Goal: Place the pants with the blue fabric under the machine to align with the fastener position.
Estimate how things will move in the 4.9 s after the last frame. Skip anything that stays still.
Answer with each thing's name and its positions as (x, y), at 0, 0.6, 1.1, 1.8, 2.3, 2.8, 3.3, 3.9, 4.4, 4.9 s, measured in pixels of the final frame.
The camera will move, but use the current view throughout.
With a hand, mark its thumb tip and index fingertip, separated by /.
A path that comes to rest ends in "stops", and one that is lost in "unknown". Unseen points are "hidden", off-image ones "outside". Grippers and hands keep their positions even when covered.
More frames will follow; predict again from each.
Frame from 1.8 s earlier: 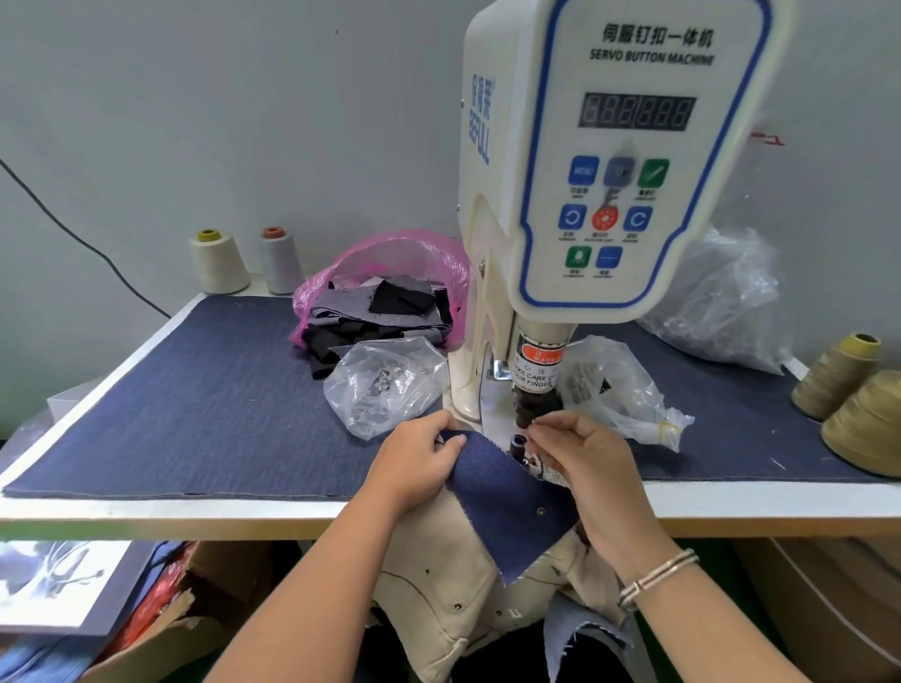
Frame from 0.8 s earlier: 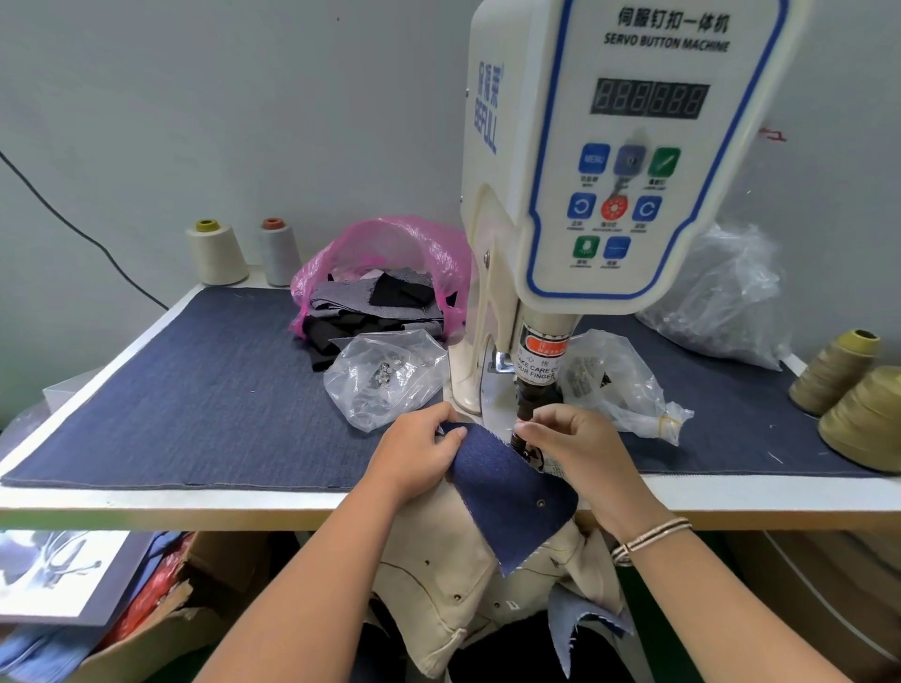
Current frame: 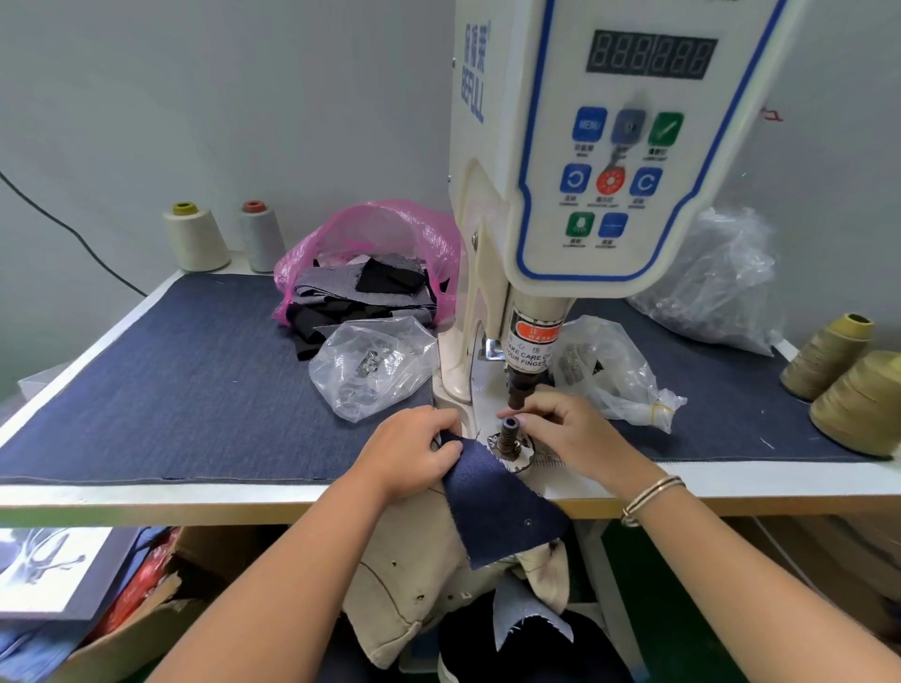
khaki pants with blue fabric: (450, 542) (449, 544) (449, 545) (448, 544) (450, 544) (450, 545) (450, 544) (450, 546) (466, 540) (501, 526)
left hand: (458, 443)/(449, 446) (456, 441)/(450, 445) (458, 441)/(450, 444) (456, 440)/(450, 444) (455, 439)/(450, 443) (456, 440)/(448, 444) (456, 440)/(447, 445) (455, 440)/(445, 447) (487, 455)/(477, 463) (479, 418)/(482, 424)
right hand: (510, 418)/(495, 419) (499, 424)/(512, 431) (502, 425)/(512, 448) (527, 403)/(524, 402) (536, 410)/(521, 402) (520, 418)/(529, 390) (511, 414)/(523, 379) (517, 417)/(526, 386) (522, 482)/(511, 449) (552, 436)/(533, 434)

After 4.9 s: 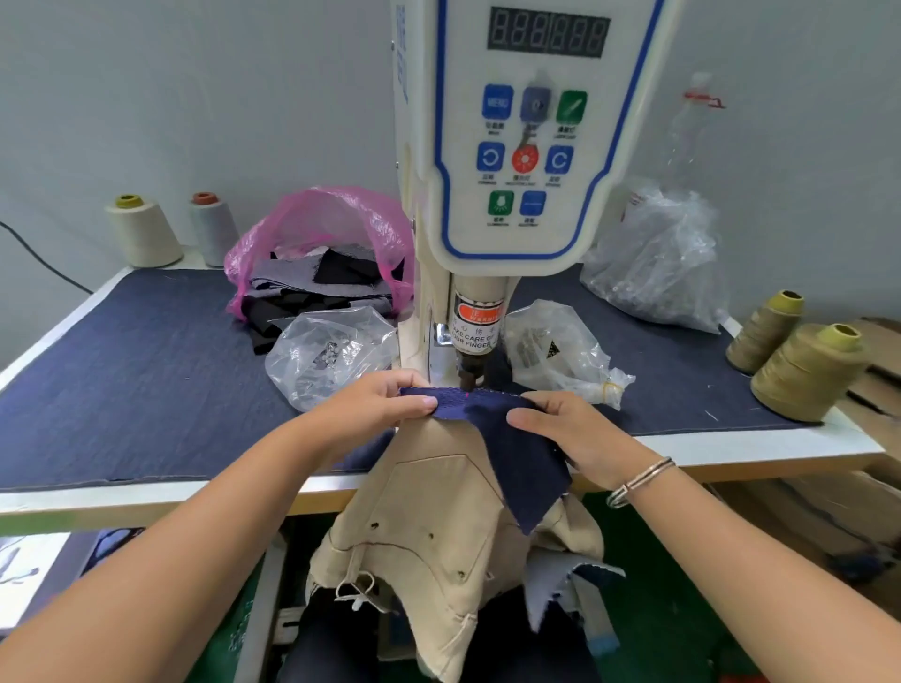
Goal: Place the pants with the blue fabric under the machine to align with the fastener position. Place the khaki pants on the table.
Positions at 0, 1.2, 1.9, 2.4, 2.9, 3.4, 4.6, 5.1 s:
khaki pants with blue fabric: (458, 507) (477, 503) (460, 527) (376, 517) (379, 488) (273, 408) (209, 396) (233, 326)
left hand: (435, 402)/(438, 409) (435, 411)/(429, 388) (436, 429)/(442, 446) (387, 370)/(367, 392) (280, 360)/(275, 319) (103, 454)/(121, 419) (32, 361)/(42, 377) (125, 229)/(139, 204)
right hand: (504, 416)/(488, 416) (517, 414)/(504, 407) (501, 443)/(505, 446) (488, 490)/(481, 487) (327, 278)/(320, 284) (283, 140)/(262, 139) (243, 133)/(192, 152) (216, 113)/(146, 133)

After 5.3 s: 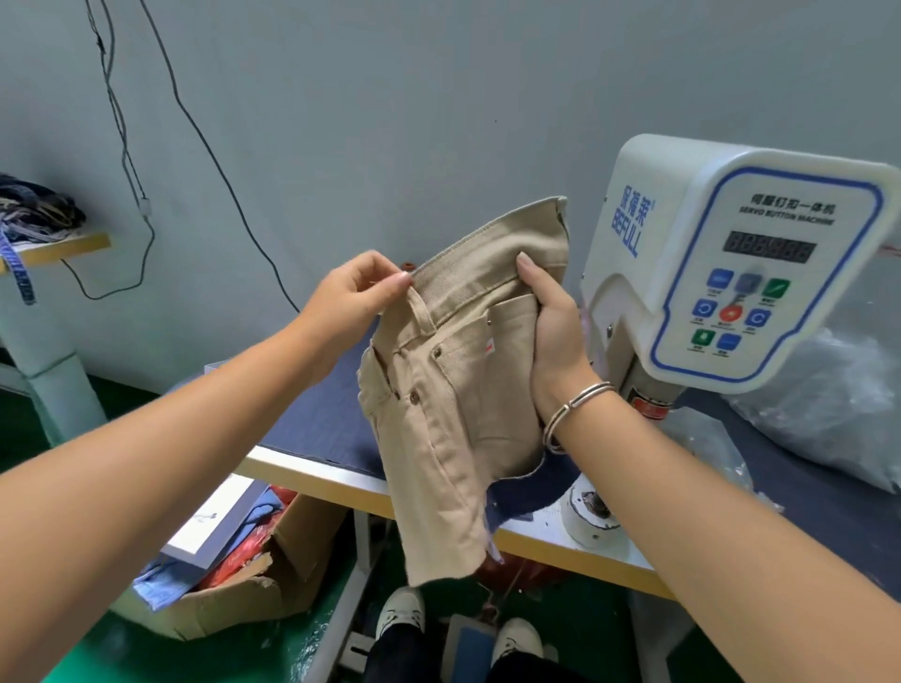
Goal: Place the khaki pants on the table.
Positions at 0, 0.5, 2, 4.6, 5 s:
khaki pants with blue fabric: (465, 380) (320, 379) (436, 379) (348, 351) (348, 351)
plain khaki pants: hidden hidden hidden (384, 338) (389, 387)
left hand: (406, 274)/(407, 286) (401, 185)/(418, 134) (391, 329)/(403, 336) (253, 309)/(272, 300) (458, 419)/(431, 382)
right hand: (506, 255)/(475, 259) (439, 368)/(445, 339) (407, 160)/(397, 161) (684, 519)/(669, 515) (659, 526)/(649, 520)

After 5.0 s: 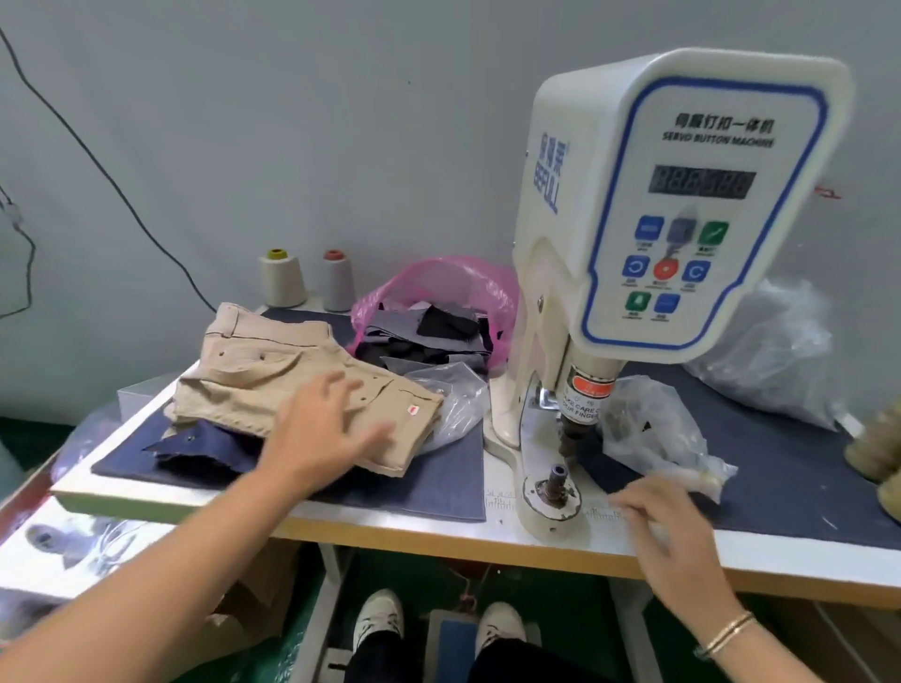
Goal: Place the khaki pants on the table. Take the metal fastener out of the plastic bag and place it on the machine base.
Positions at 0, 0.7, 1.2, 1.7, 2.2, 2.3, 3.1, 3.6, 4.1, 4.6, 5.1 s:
plain khaki pants: (310, 394) (282, 393) stops
small metal fastener: hidden hidden hidden hidden (503, 465) (542, 472) (558, 465) stops
left hand: (393, 420)/(362, 381) (267, 394)/(289, 401) (290, 406)/(301, 392) (291, 408)/(307, 399) (290, 409)/(298, 419) stops
right hand: (618, 506)/(606, 502) (434, 388)/(431, 389) (438, 399)/(436, 386) (430, 388)/(429, 389) (500, 464)/(502, 460) (540, 472)/(549, 465) (558, 470)/(552, 464) (564, 470)/(554, 465) (654, 425)/(640, 432) (634, 416)/(633, 423) (635, 426)/(628, 427)

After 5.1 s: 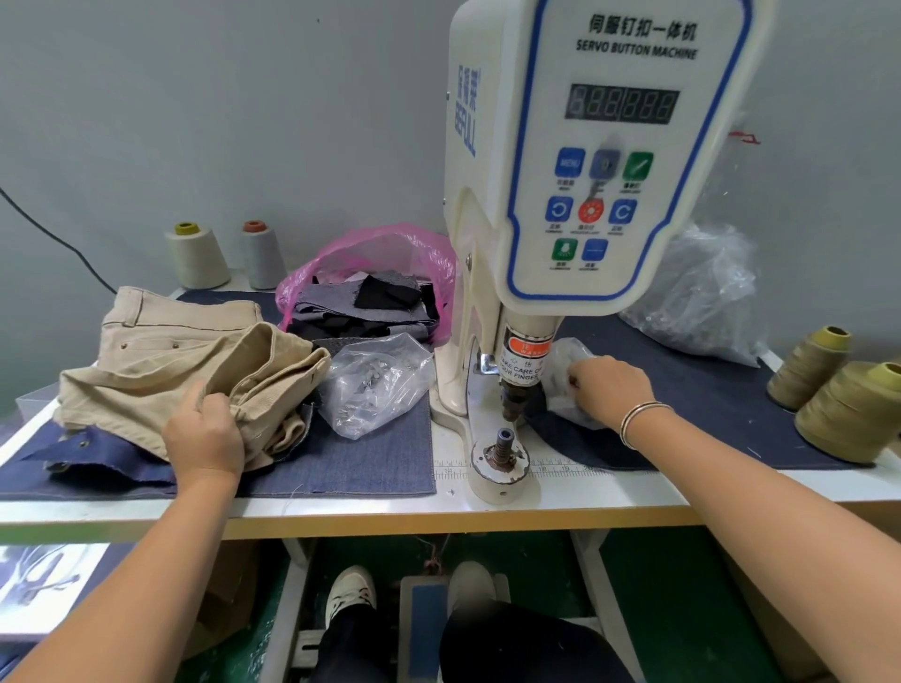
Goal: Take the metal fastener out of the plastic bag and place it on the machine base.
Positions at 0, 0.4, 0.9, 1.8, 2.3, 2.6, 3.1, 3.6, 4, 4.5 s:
plain khaki pants: (200, 384) (200, 384) (199, 389) (228, 395) stops
small metal fastener cap: hidden hidden hidden (546, 383) (524, 416) (512, 416) (511, 417) hidden hidden hidden
left hand: (211, 399)/(220, 410) (209, 399)/(224, 406) (238, 398)/(243, 391) (344, 430)/(330, 419) stops
right hand: (581, 381)/(574, 383) (578, 377)/(582, 384) (583, 388)/(583, 390) (552, 388)/(557, 381) (519, 418)/(519, 422) (513, 423)/(504, 417) (509, 417)/(494, 419) (505, 421)/(488, 418) (507, 414)/(490, 410) (513, 412)/(492, 402)

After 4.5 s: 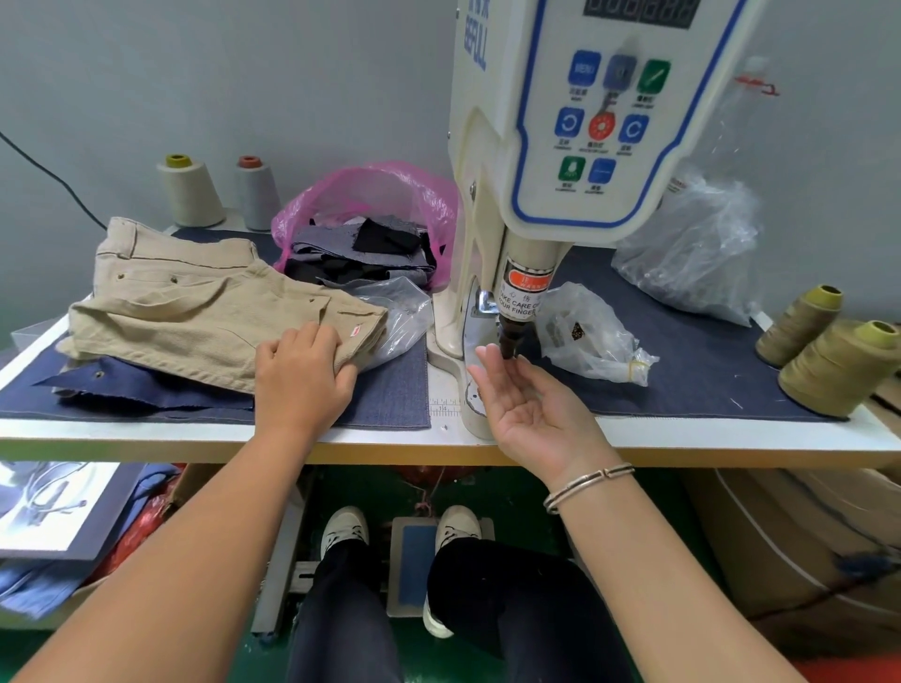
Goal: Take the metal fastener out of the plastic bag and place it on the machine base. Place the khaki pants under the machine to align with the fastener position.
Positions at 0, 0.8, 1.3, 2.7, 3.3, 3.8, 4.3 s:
plain khaki pants: (225, 325) (267, 283) (321, 272) (452, 505) (490, 493) (480, 458) (481, 456)
left hand: (342, 365)/(326, 355) (247, 228)/(281, 234) (269, 107)/(312, 117) (505, 396)/(479, 403) (513, 382)/(485, 398) (472, 360)/(477, 361) (461, 350)/(475, 346)
right hand: (508, 349)/(488, 342) (420, 334)/(395, 313) (359, 241)/(346, 252) (482, 439)/(507, 313) (537, 394)/(522, 378) (511, 349)/(514, 332) (524, 371)/(520, 323)

